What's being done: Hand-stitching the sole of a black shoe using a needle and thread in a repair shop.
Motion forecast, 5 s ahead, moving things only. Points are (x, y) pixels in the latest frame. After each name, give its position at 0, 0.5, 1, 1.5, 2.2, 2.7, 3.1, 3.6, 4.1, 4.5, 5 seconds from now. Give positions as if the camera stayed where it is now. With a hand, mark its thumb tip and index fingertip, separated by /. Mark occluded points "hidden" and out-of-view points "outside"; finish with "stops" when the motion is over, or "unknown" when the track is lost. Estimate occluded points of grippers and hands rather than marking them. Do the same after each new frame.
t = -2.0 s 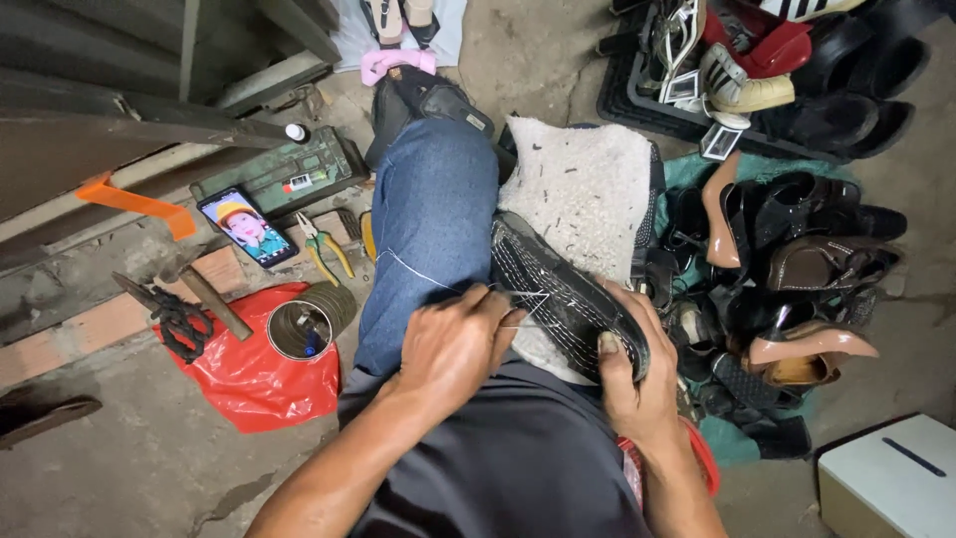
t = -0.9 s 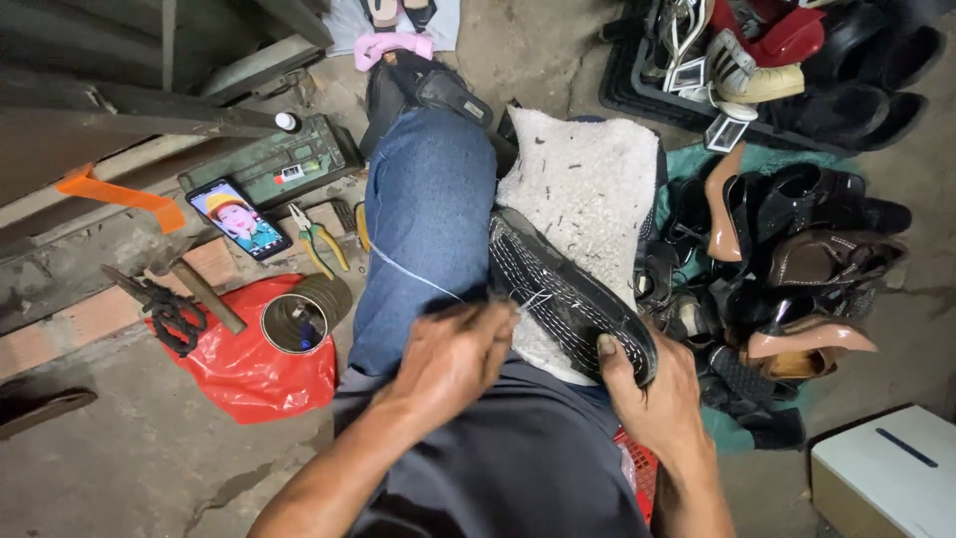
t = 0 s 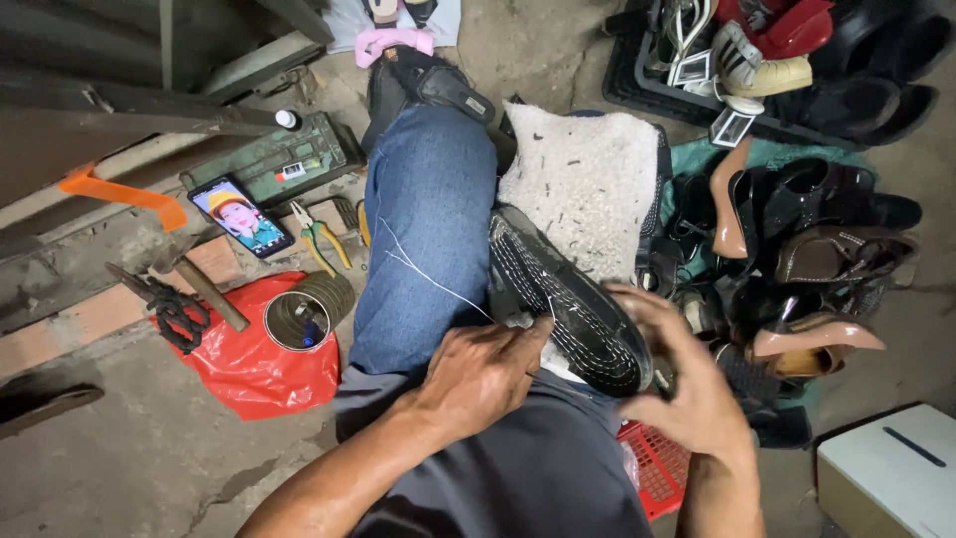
black shoe with white-stitched sole: (572, 302) (575, 297) (588, 288) (585, 287) (566, 296) (551, 296) (571, 299) (639, 253) (683, 305) (612, 359) (620, 329)
wooden-handled stitching awl: hidden (509, 355) (501, 319) (508, 310) hidden hidden hidden (581, 294) (612, 336) (523, 398) (599, 382)
white thread: (445, 287) (441, 286) (442, 288) (440, 291) (424, 280) (417, 270) (401, 283) (488, 301) (554, 366) (562, 351) (571, 336)
left hand: (518, 361)/(550, 318) (514, 352)/(548, 309) (504, 336)/(531, 309) (503, 341)/(554, 304) (483, 346)/(533, 306) (520, 326)/(548, 291) (533, 359)/(539, 305) (346, 325)/(355, 302) (473, 410)/(478, 386) (479, 411)/(510, 371) (503, 373)/(479, 241)
right hand: (616, 413)/(618, 301) (580, 390)/(617, 359) (634, 316)/(625, 336) (631, 312)/(626, 335) (583, 354)/(584, 341) (564, 352)/(587, 306) (592, 355)/(601, 338) (667, 297)/(669, 299) (701, 359)/(695, 359) (642, 419)/(632, 391) (654, 414)/(663, 370)

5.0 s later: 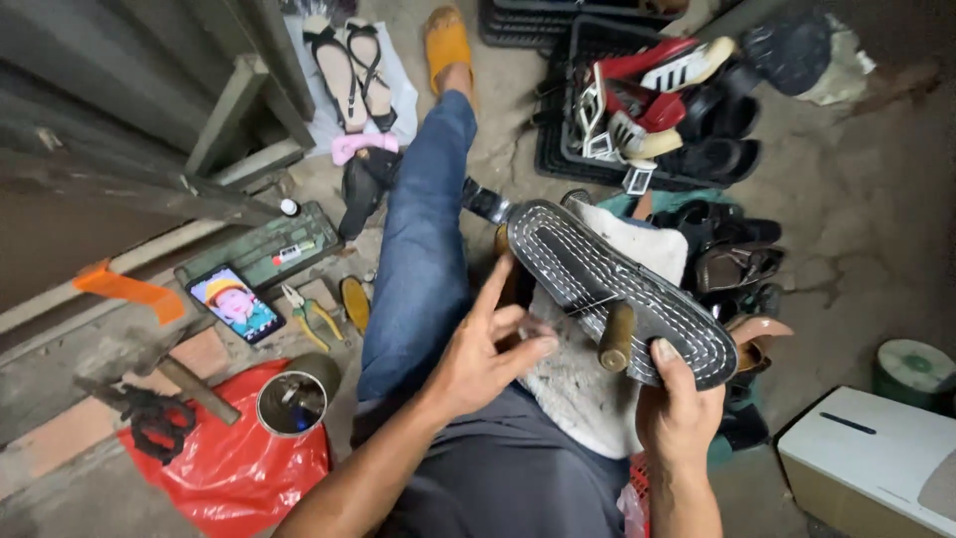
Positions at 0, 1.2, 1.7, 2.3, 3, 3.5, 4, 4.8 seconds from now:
black shoe with white-stitched sole: (621, 293) (500, 255) (514, 256) (530, 268) (526, 266) (524, 268) (532, 273) (561, 259)
wooden-handled stitching awl: (615, 336) hidden hidden hidden (487, 280) (454, 290) hidden hidden
white thread: (587, 308) hidden (542, 245) (552, 262) (548, 262) (538, 273) (464, 283) (487, 273)
left hand: (546, 343)/(504, 254) (482, 263)/(485, 265) (498, 252)/(492, 272) (510, 267)/(508, 282) (515, 283)/(499, 285) (505, 303)/(470, 299) (538, 315)/(507, 293) (563, 296)/(561, 288)
right hand: (661, 343)/(657, 316) (499, 330)/(522, 254) (562, 253)/(557, 236) (574, 279)/(568, 272) (561, 282)/(549, 233) (553, 286)/(556, 237) (616, 300)/(612, 308) (592, 272)/(578, 272)

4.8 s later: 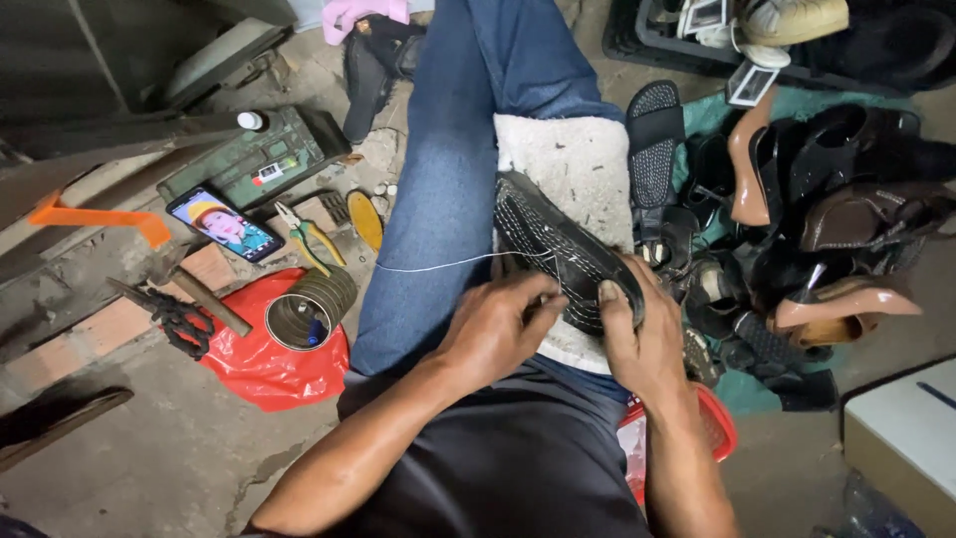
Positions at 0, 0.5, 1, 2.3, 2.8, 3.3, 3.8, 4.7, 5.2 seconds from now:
black shoe with white-stitched sole: (568, 254) (567, 256) (564, 261) (555, 262) (561, 258) (579, 241) (579, 241) (542, 272) (514, 280)
wooden-handled stitching awl: hidden hidden hidden (512, 335) (519, 320) (515, 299) (511, 277) hidden hidden
white thread: (466, 262) (439, 267) (455, 278) (438, 272) (437, 268) (431, 265) (429, 264) (398, 258) (578, 322)
left hand: (562, 305)/(563, 292) (530, 268)/(518, 263) (395, 311)/(400, 321) (531, 318)/(547, 308) (543, 312)/(552, 307) (513, 296)/(535, 266) (518, 301)/(553, 267) (501, 297)/(543, 283) (475, 292)/(483, 286)
right hand: (606, 286)/(591, 273) (613, 292)/(594, 303) (595, 300)/(594, 316) (598, 325)/(600, 263) (598, 332)/(605, 318) (600, 264)/(597, 276) (604, 263)/(598, 277) (545, 321)/(570, 300) (624, 305)/(616, 307)

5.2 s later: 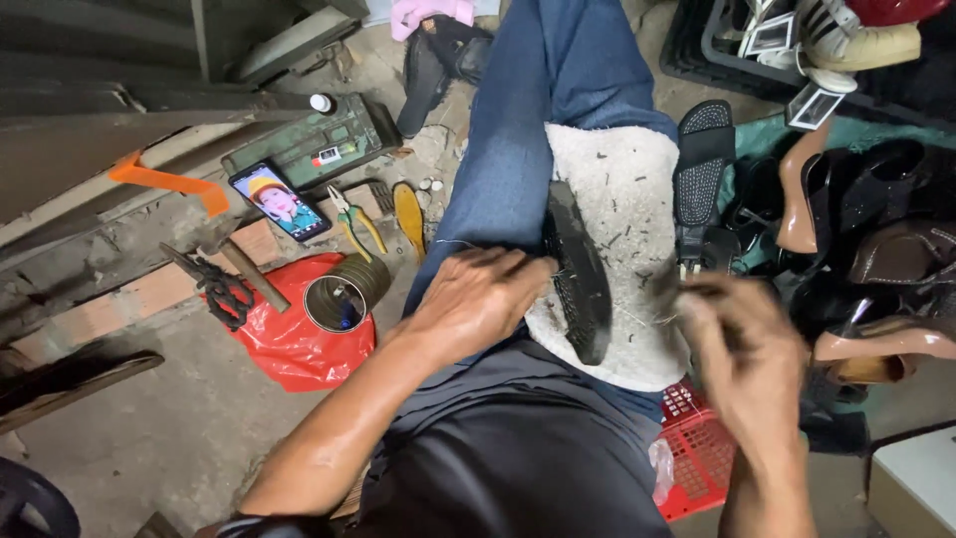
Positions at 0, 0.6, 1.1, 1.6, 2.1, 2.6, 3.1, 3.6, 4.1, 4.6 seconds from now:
black shoe with white-stitched sole: (577, 272) (561, 268) (559, 266) (553, 265) (547, 264) (548, 269) (553, 270) (547, 266) (555, 263) (566, 266)
white thread: (642, 317) (605, 312) (580, 268) (587, 266) (576, 261) (574, 265) (577, 267) (578, 264) (582, 265) (600, 270)
left hand: (535, 280)/(545, 274) (534, 274)/(528, 284) (538, 268)/(536, 271) (323, 215)/(318, 206) (297, 211)/(255, 213) (305, 227)/(260, 208) (257, 215)/(245, 207) (339, 223)/(306, 203) (540, 276)/(539, 254) (548, 284)/(530, 281)
right hand: (687, 306)/(675, 309) (637, 328)/(620, 329) (584, 285)/(581, 261) (591, 291)/(597, 239) (581, 293)/(605, 228) (580, 299)/(607, 232) (585, 299)/(610, 235) (588, 292)/(611, 234) (590, 285)/(594, 222) (614, 295)/(612, 238)

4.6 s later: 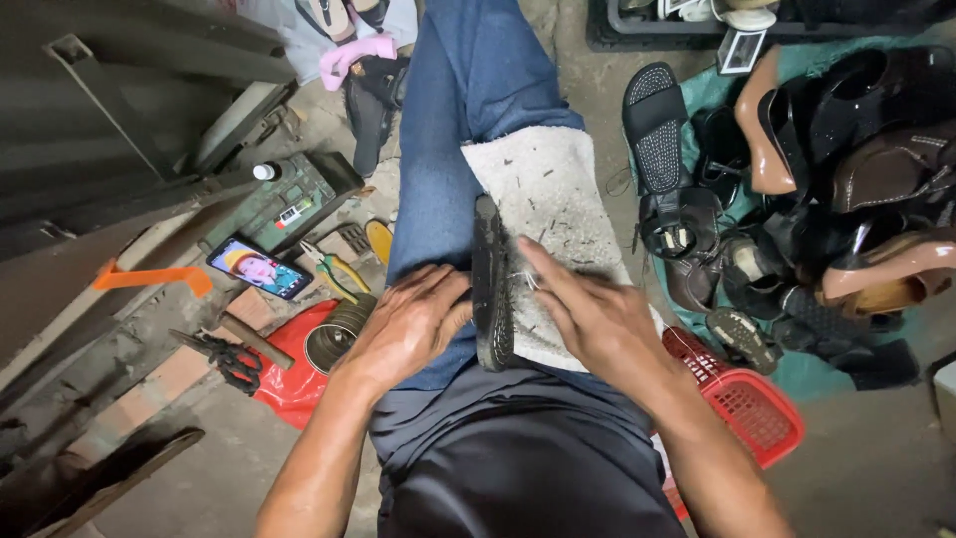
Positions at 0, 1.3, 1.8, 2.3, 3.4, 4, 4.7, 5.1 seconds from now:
black shoe with white-stitched sole: (491, 282) (477, 293) (510, 288) (545, 257) (519, 259) (517, 262) (541, 255) (564, 248)
wooden-handled stitching awl: hidden (407, 321) hidden hidden hidden hidden (505, 322) (501, 308)
white thread: (526, 278) (429, 301) (381, 320) (397, 307) (618, 255) (443, 278) (445, 279) (522, 267)
left hand: (478, 305)/(465, 304) (421, 316)/(423, 314) (483, 352)/(467, 376) (513, 296)/(509, 290) (515, 314)/(508, 334) (504, 310)/(511, 307) (515, 307)/(524, 299) (498, 302)/(513, 267)
right hand: (543, 301)/(518, 249) (544, 382)/(534, 364) (515, 360)/(538, 288) (595, 316)/(618, 327) (656, 259)/(663, 273) (561, 266)/(557, 273) (616, 298)/(606, 305) (642, 280)/(638, 311)

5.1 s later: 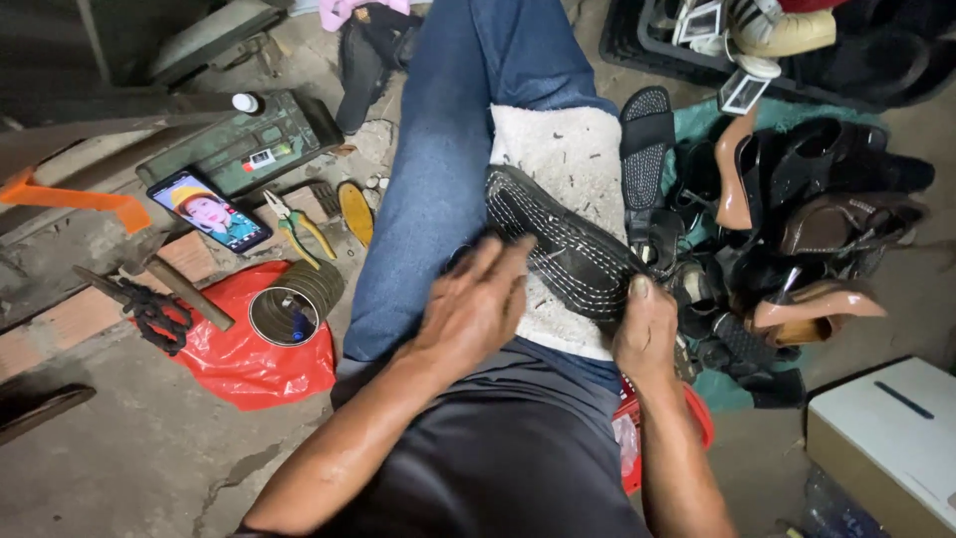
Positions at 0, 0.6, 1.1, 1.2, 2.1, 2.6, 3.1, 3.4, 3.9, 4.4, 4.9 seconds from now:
black shoe with white-stitched sole: (568, 245) (570, 239) (569, 240) (569, 240) (540, 264) (544, 278) (530, 277) (527, 282) (500, 281) (516, 280) (545, 279)
wooden-handled stitching awl: (512, 295) (515, 269) (516, 273) (515, 273) hidden hidden hidden hidden (350, 312) (437, 309) hidden
white thread: (545, 257) (502, 244) (500, 246) (499, 246) (507, 267) hidden hidden hidden (448, 290) (485, 280) (519, 278)
left hand: (515, 288)/(536, 255) (515, 294)/(552, 266) (517, 297)/(555, 269) (517, 297)/(555, 268) (509, 303)/(551, 271) (481, 304)/(528, 281) (508, 297)/(501, 302) (511, 299)/(497, 308) (436, 322)/(377, 326) (473, 305)/(451, 315) (494, 307)/(513, 264)
right hand: (641, 288)/(627, 316) (595, 275)/(599, 288) (595, 273)/(598, 284) (595, 273)/(600, 286) (556, 318)/(578, 287) (645, 281)/(660, 284) (608, 335)/(594, 330) (559, 310)/(549, 281) (563, 316)/(555, 287) (637, 390)/(611, 377) (565, 353)/(587, 281)

